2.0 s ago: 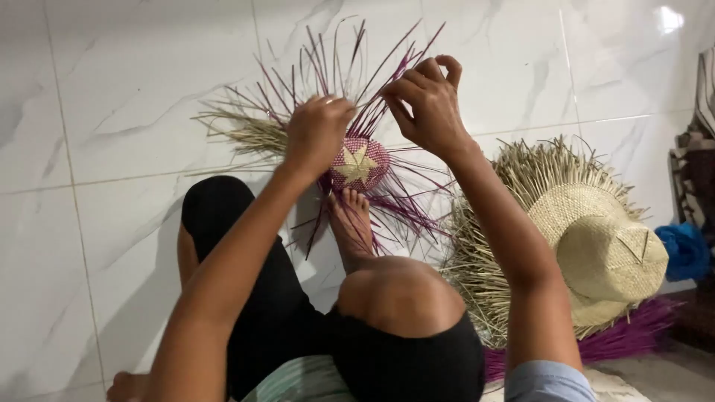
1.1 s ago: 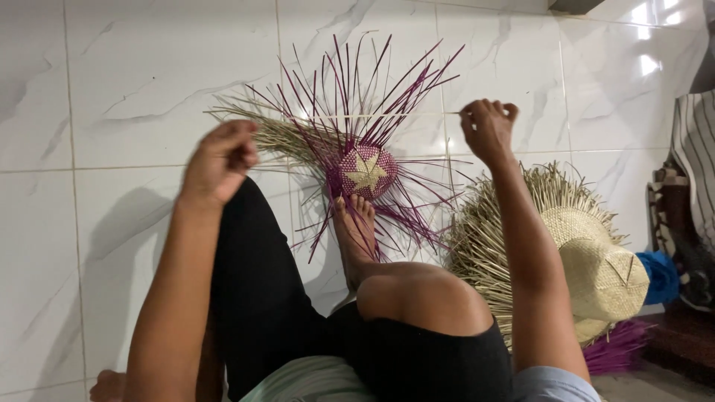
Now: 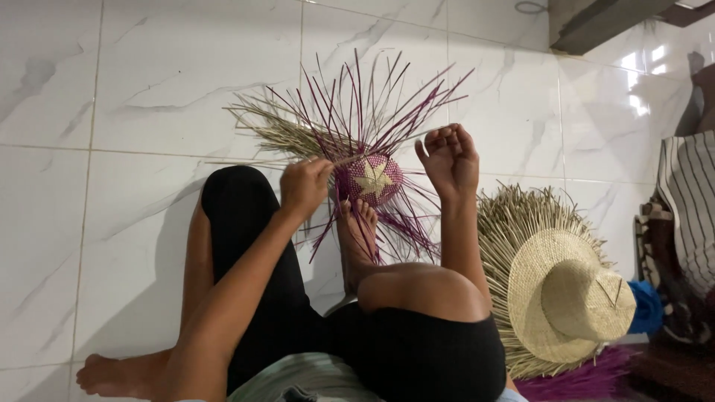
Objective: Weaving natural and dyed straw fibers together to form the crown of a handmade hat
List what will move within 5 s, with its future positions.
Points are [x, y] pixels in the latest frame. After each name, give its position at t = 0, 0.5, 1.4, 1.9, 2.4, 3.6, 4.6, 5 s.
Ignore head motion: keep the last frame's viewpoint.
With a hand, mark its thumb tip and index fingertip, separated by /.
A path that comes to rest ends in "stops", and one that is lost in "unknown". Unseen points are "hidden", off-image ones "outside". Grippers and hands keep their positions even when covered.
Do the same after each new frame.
natural straw strand: [378, 148] [340, 153] [194, 133] [186, 170] stops
natural straw strand: hidden hidden [207, 89] [209, 123] stops
purple straw strand: hidden hidden hidden hidden hidden [320, 160] [341, 150] [338, 137]
left hand: [329, 167]/[330, 168] [260, 149]/[260, 143] [188, 160]/[166, 153] [262, 200]/[239, 177] [259, 211]/[233, 189] [316, 168]/[315, 167] [305, 171]/[307, 170] [145, 158]/[144, 159]
right hand: [461, 127]/[456, 126] [427, 151]/[430, 147] [460, 203]/[457, 196] [479, 350]/[479, 348] [455, 388]/[454, 388] [324, 170]/[335, 129] [373, 142]/[375, 137] [485, 136]/[492, 134]

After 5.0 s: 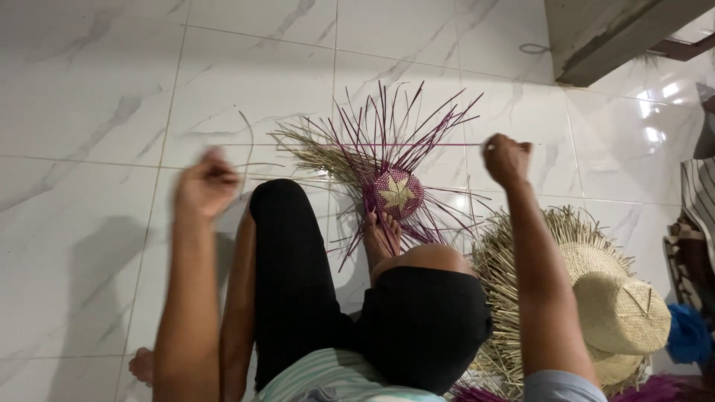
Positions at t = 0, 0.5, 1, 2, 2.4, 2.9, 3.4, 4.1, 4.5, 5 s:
purple straw strand: [357, 144] [364, 144] [357, 142] [375, 135] [397, 10] [386, 36] [349, 118] [239, 176] [195, 133] [181, 143]
left hand: [202, 153]/[201, 153] [367, 168]/[367, 172] [348, 150]/[343, 162] [273, 152]/[274, 154] [346, 150]/[347, 146] [361, 157]/[365, 158] [292, 158]/[294, 162] [208, 178]/[219, 179] [207, 179]/[192, 177] [377, 191]/[372, 198]
right hand: [491, 150]/[497, 147] [373, 110]/[358, 111] [374, 138]/[374, 136] [481, 120]/[480, 128] [425, 119]/[424, 110] [397, 123]/[397, 127] [414, 119]/[411, 117] [268, 183]/[268, 188] [260, 176]/[253, 180] [391, 201]/[390, 211]

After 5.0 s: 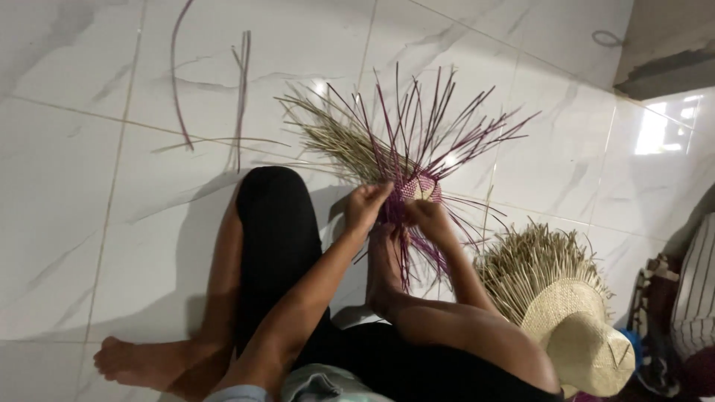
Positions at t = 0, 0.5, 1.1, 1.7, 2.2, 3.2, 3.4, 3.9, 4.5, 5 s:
purple woven hat crown with star pattern: [414, 190] [407, 188] [406, 198] [411, 200] [407, 201] [380, 210] [380, 213] [383, 210] stops
left hand: [392, 190]/[382, 193] [394, 201]/[388, 207] [392, 203]/[386, 210] [395, 213]/[387, 211] [381, 210]/[379, 207] [372, 207]/[373, 205] [372, 205]/[374, 204] [374, 205]/[374, 202] [383, 204]/[383, 200] [382, 200]/[380, 197]
right hand: [407, 205]/[403, 213] [399, 200]/[400, 197] [388, 208]/[385, 203] [398, 212]/[395, 222] [397, 214]/[395, 221] [375, 209]/[377, 207] [380, 203]/[380, 204] [374, 202]/[384, 196] [379, 201]/[387, 194] [385, 199]/[386, 198]

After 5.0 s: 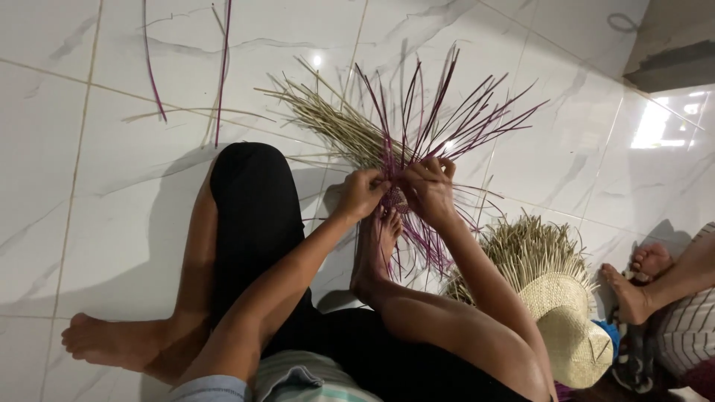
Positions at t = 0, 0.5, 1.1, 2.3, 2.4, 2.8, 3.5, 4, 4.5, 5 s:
purple woven hat crown with star pattern: [394, 193] [395, 194] [398, 191] [408, 187] [409, 186] [417, 179] [417, 178] [417, 178] [399, 186] [396, 187]
right hand: [395, 181]/[397, 180] [395, 182]/[398, 184] [398, 177]/[401, 181] [405, 186]/[406, 181] [399, 188]/[399, 182] [411, 183]/[409, 197] [406, 191]/[406, 197] [408, 192]/[405, 195] [392, 192]/[393, 176] [392, 190]/[393, 186]

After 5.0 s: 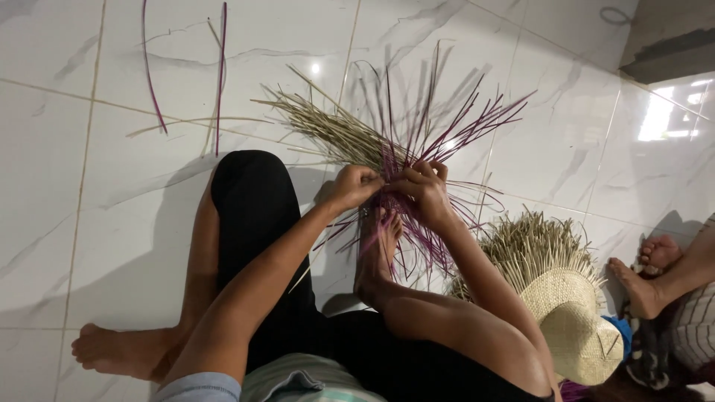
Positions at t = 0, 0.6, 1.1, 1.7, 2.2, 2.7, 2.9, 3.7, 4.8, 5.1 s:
purple woven hat crown with star pattern: [393, 190] [393, 191] [391, 191] [392, 190] [393, 191] [394, 192] [394, 188] [400, 180] [406, 182] [417, 182]
right hand: [389, 192]/[390, 188] [383, 180]/[401, 183] [383, 181]/[395, 177] [386, 188]/[393, 186] [386, 180]/[395, 176] [391, 178]/[397, 174] [390, 188]/[395, 185] [395, 184]/[399, 186] [396, 190]/[398, 184] [368, 210]/[368, 203]

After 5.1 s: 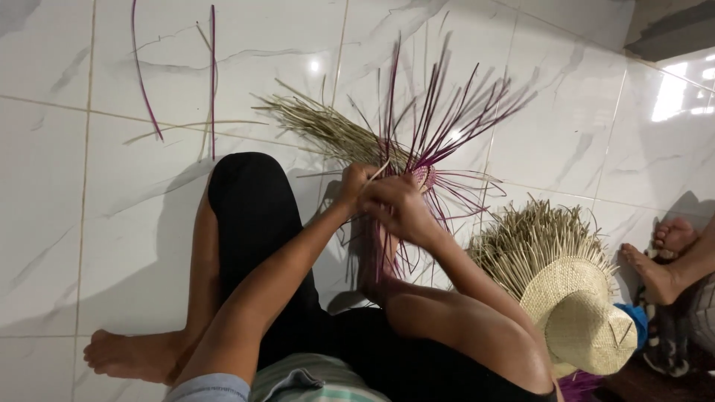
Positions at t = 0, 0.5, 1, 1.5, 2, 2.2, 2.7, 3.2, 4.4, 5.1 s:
purple woven hat crown with star pattern: [416, 178] [410, 176] [409, 176] [407, 176] [390, 186] [392, 185] [390, 186] [391, 187] stops
left hand: [390, 178]/[380, 184] [390, 188]/[381, 186] [377, 182]/[377, 179] [376, 185]/[378, 182] [377, 179]/[377, 178] [376, 181]/[376, 176] [376, 179]/[375, 177] [378, 178]/[375, 176] [386, 181]/[384, 175] [386, 177]/[384, 178]
right hand: [365, 208]/[365, 202] [400, 188]/[397, 202] [399, 186]/[397, 194] [398, 184]/[397, 194] [379, 185]/[382, 177] [374, 181]/[386, 173] [382, 178]/[387, 176] [378, 176]/[391, 169] [388, 174]/[395, 170] [388, 181]/[397, 178]

